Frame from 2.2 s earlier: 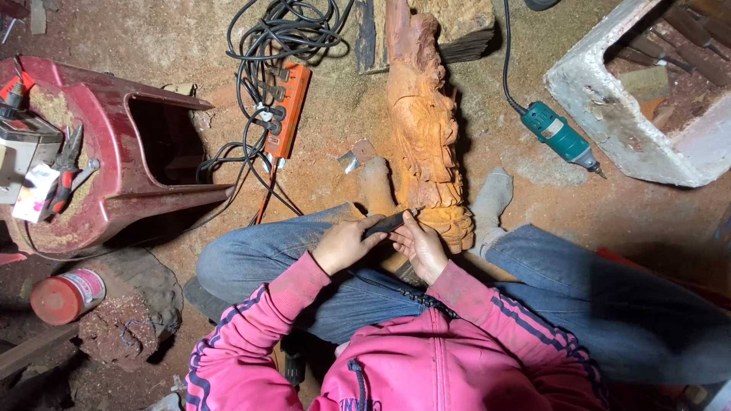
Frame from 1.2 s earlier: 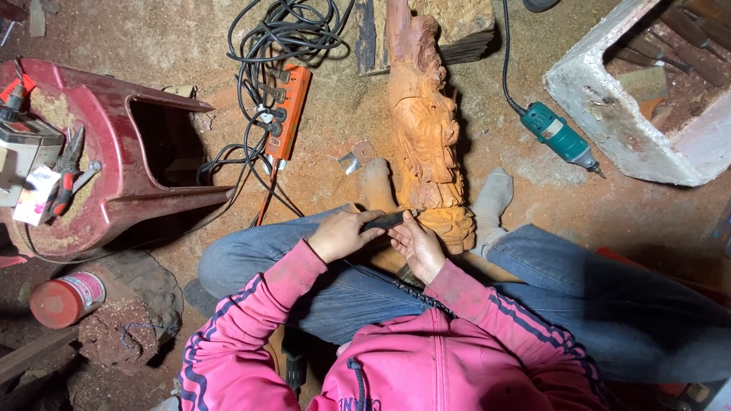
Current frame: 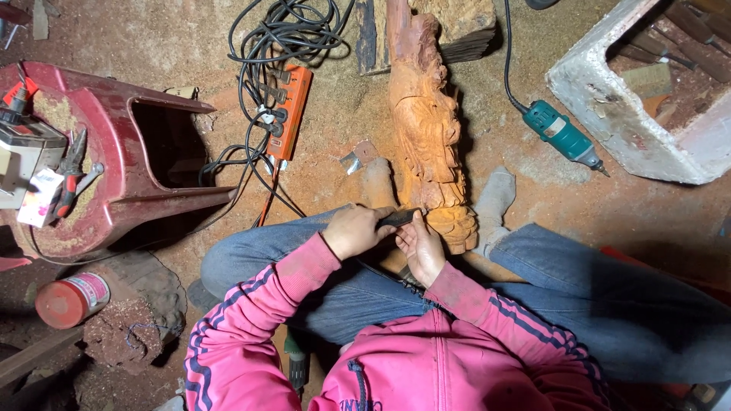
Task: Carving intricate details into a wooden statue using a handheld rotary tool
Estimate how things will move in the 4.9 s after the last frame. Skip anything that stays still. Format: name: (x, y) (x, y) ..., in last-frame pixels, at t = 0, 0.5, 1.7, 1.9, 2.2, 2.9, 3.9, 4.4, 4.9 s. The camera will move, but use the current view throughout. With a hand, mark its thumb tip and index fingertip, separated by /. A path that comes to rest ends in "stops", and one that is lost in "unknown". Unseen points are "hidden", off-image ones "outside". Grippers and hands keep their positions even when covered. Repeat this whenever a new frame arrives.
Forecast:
black rotary carving handpiece: (394, 218) (394, 225) (399, 227) (399, 227) (400, 227) (401, 228) (428, 261) (446, 255) (453, 252)
left hand: (391, 227)/(392, 212) (390, 237)/(388, 219) (393, 237)/(396, 220) (394, 238)/(396, 220) (395, 240)/(395, 223) (396, 240)/(396, 222) (433, 281)/(422, 249) (462, 266)/(441, 236) (466, 262)/(442, 235)
right hand: (416, 209)/(409, 220) (412, 214)/(407, 223) (417, 212)/(405, 214) (418, 212)/(404, 213) (418, 211)/(406, 210) (422, 209)/(412, 210) (430, 222)/(438, 247) (428, 222)/(451, 246) (431, 222)/(450, 241)

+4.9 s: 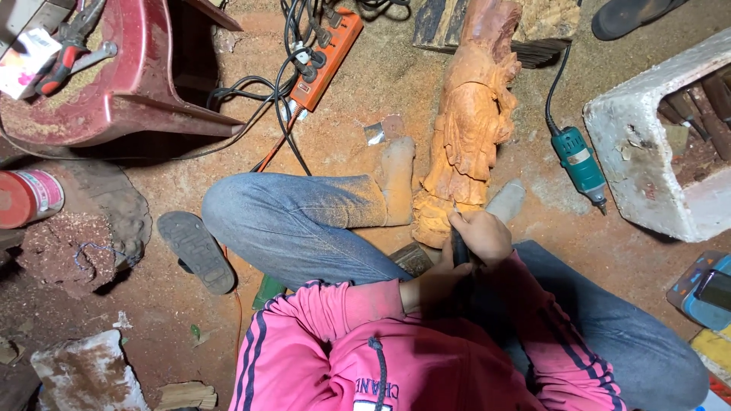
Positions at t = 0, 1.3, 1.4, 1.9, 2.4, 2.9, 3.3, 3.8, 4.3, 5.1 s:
black rotary carving handpiece: (460, 249) (467, 250) (466, 250) (468, 250) (471, 248) (474, 246) (476, 246) (478, 247) (479, 248) (486, 249)
left hand: (473, 261)/(449, 230) (484, 262)/(457, 231) (483, 262)/(454, 231) (484, 261)/(459, 233) (488, 258)/(462, 233) (487, 254)/(459, 232) (491, 255)/(460, 232) (493, 254)/(462, 231) (499, 259)/(468, 235) (499, 270)/(498, 264)
right hand: (449, 214)/(460, 238) (457, 217)/(464, 234) (459, 218)/(465, 235) (460, 216)/(465, 234) (462, 215)/(466, 234) (466, 212)/(467, 229) (466, 212)/(469, 228) (470, 212)/(472, 231) (469, 213)/(473, 232) (475, 208)/(477, 233)

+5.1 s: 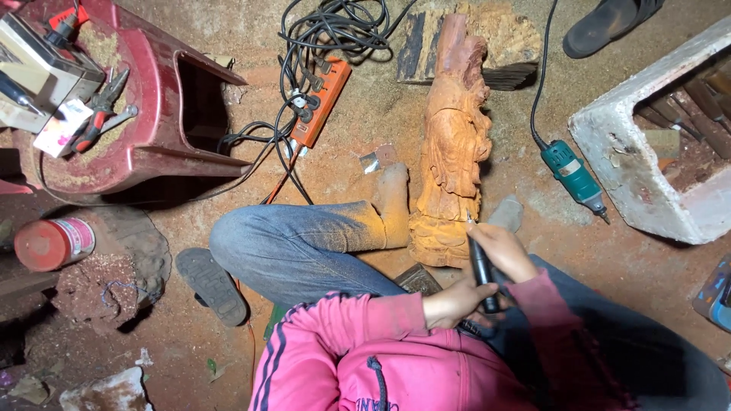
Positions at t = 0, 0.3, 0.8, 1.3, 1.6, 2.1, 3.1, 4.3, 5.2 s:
black rotary carving handpiece: (481, 265) (506, 266) (506, 258) (500, 254) (499, 254) (499, 255) (501, 255) (495, 253) (490, 249)
left hand: (497, 285)/(497, 279) (538, 284)/(536, 272) (536, 273)/(529, 252) (528, 269)/(523, 249) (526, 267)/(519, 247) (528, 266)/(521, 248) (530, 269)/(528, 250) (526, 263)/(536, 256) (524, 258)/(531, 253)
right hand: (464, 225)/(470, 250) (467, 241)/(493, 252) (463, 238)/(487, 240) (460, 235)/(483, 238) (458, 235)/(481, 237) (458, 237)/(480, 240) (462, 238)/(483, 242) (458, 236)/(472, 231) (458, 233)/(478, 241)

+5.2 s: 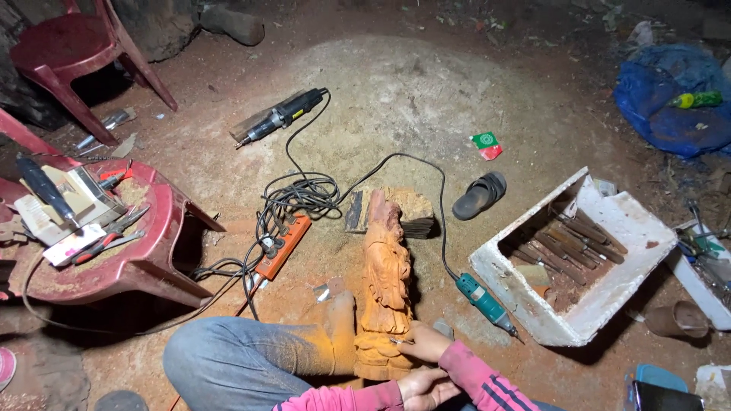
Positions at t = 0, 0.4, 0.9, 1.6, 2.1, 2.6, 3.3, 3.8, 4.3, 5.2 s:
black rotary carving handpiece: (425, 362) (425, 362) (423, 361) (425, 367) (434, 387) (433, 392) (426, 383) (400, 381) (398, 380) (368, 368)
left hand: (454, 370)/(461, 367) (451, 372)/(460, 371) (451, 370)/(459, 368) (449, 378)/(457, 378) (447, 389)/(446, 392) (446, 394)/(445, 399) (439, 383)/(438, 389) (411, 386)/(410, 395) (406, 385)/(406, 396) (369, 379)/(370, 384)
right hand: (395, 347)/(413, 354) (393, 345)/(410, 352) (393, 345)/(412, 355) (391, 342)/(404, 351) (405, 349)/(424, 365) (402, 352)/(423, 366) (396, 346)/(411, 360) (388, 337)/(399, 356) (387, 336)/(398, 355) (381, 339)/(383, 355)

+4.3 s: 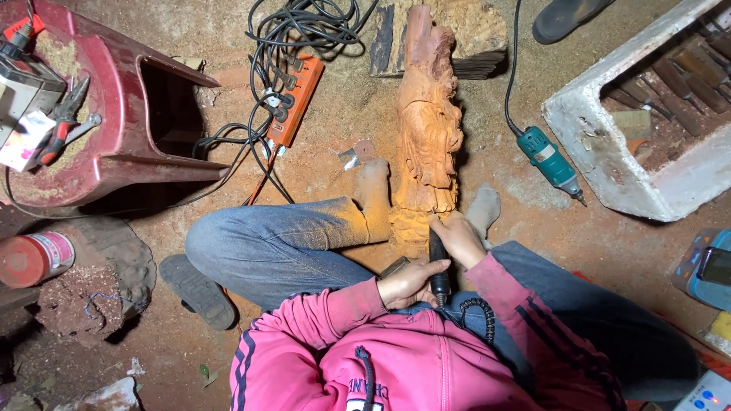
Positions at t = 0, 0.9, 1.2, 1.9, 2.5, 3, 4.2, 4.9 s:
black rotary carving handpiece: (439, 258) (407, 250) (385, 235) (384, 221) (380, 221) stops
left hand: (448, 263)/(446, 269) (408, 264)/(408, 266) (378, 247)/(376, 236) (383, 229)/(377, 223) (374, 228)/(371, 223) (375, 233)/(371, 226) (372, 225)/(369, 218) (369, 230)/(366, 223)
right hand: (428, 217)/(440, 231) (422, 222)/(422, 233) (407, 217)/(399, 224) (409, 211)/(397, 218) (402, 209)/(395, 220) stops

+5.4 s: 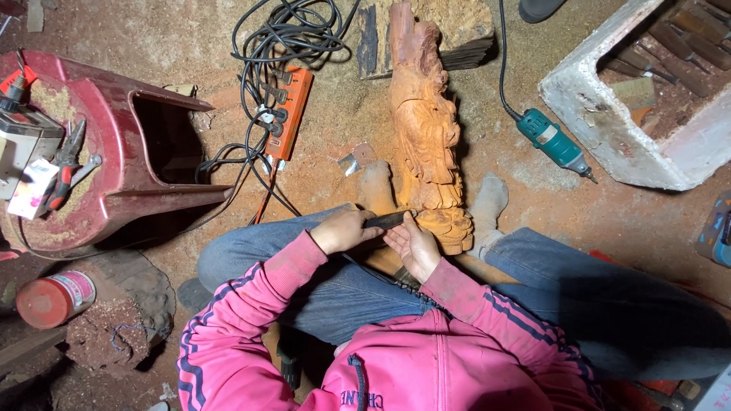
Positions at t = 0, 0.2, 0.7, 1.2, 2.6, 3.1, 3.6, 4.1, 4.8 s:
black rotary carving handpiece: (383, 221) (383, 222) (378, 224) (383, 222) (442, 256) (438, 255) (429, 255) (429, 251) (428, 249)
left hand: (379, 230)/(376, 224) (378, 230)/(375, 223) (375, 232)/(372, 226) (379, 229)/(376, 222) (455, 270)/(454, 268) (453, 265)/(453, 266) (438, 263)/(438, 261) stops
right hand: (405, 209)/(401, 223) (405, 210)/(401, 222) (398, 210)/(397, 221) (404, 209)/(400, 220) (428, 226)/(446, 239) (413, 224)/(441, 239) (412, 222)/(435, 235) stops

